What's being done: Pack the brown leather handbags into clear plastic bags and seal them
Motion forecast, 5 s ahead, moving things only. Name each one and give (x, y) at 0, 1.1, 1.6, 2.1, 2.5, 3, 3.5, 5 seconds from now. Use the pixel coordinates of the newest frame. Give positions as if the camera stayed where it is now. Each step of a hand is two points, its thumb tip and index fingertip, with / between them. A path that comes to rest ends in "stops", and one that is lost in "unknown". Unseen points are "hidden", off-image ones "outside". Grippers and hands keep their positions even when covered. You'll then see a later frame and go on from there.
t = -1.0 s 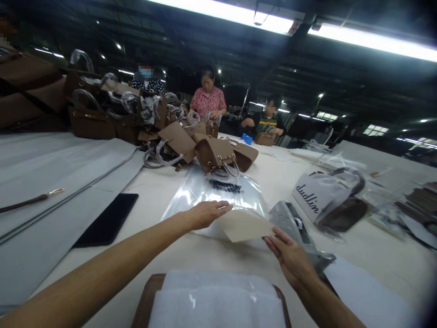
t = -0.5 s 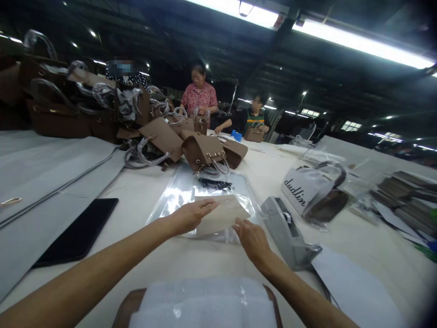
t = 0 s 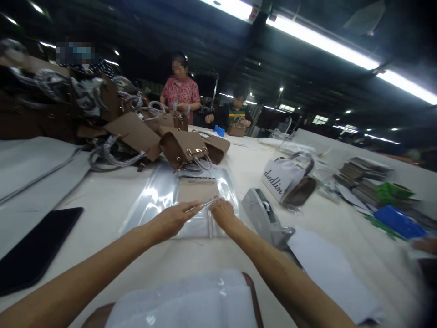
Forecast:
beige cardboard insert: (198, 190) (198, 190) (198, 190) (198, 190) (198, 190) (198, 190) (196, 199) (201, 205)
clear plastic bag with dudlin logo: (186, 199) (194, 209) (194, 209) (194, 209) (190, 206) (192, 205) (190, 212) (198, 223)
left hand: (178, 217)/(203, 207) outside/(67, 316) unknown

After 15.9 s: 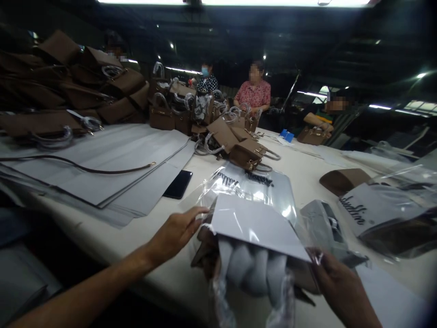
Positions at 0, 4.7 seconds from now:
clear plastic bag with dudlin logo: (251, 208) (252, 227)
brown leather handbag in white wrapping: (251, 260) (256, 250)
white paper sheet: (256, 226) (249, 258)
left hand: (202, 220)/(210, 212) (262, 146)/(254, 151)
right hand: (304, 257)/(302, 261) (287, 182)/(299, 191)

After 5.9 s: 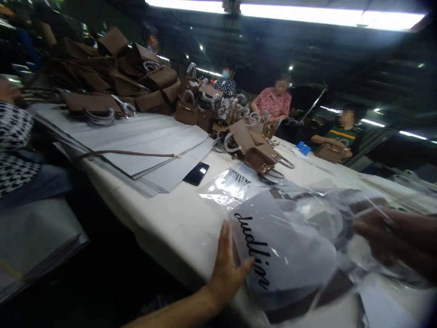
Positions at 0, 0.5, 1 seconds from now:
clear plastic bag with dudlin logo: (294, 244) (279, 246) (274, 234)
brown leather handbag in white wrapping: (294, 260) (278, 253) (273, 245)
left hand: (249, 254)/(230, 223) (246, 246)/(234, 220) (244, 232)/(237, 214)

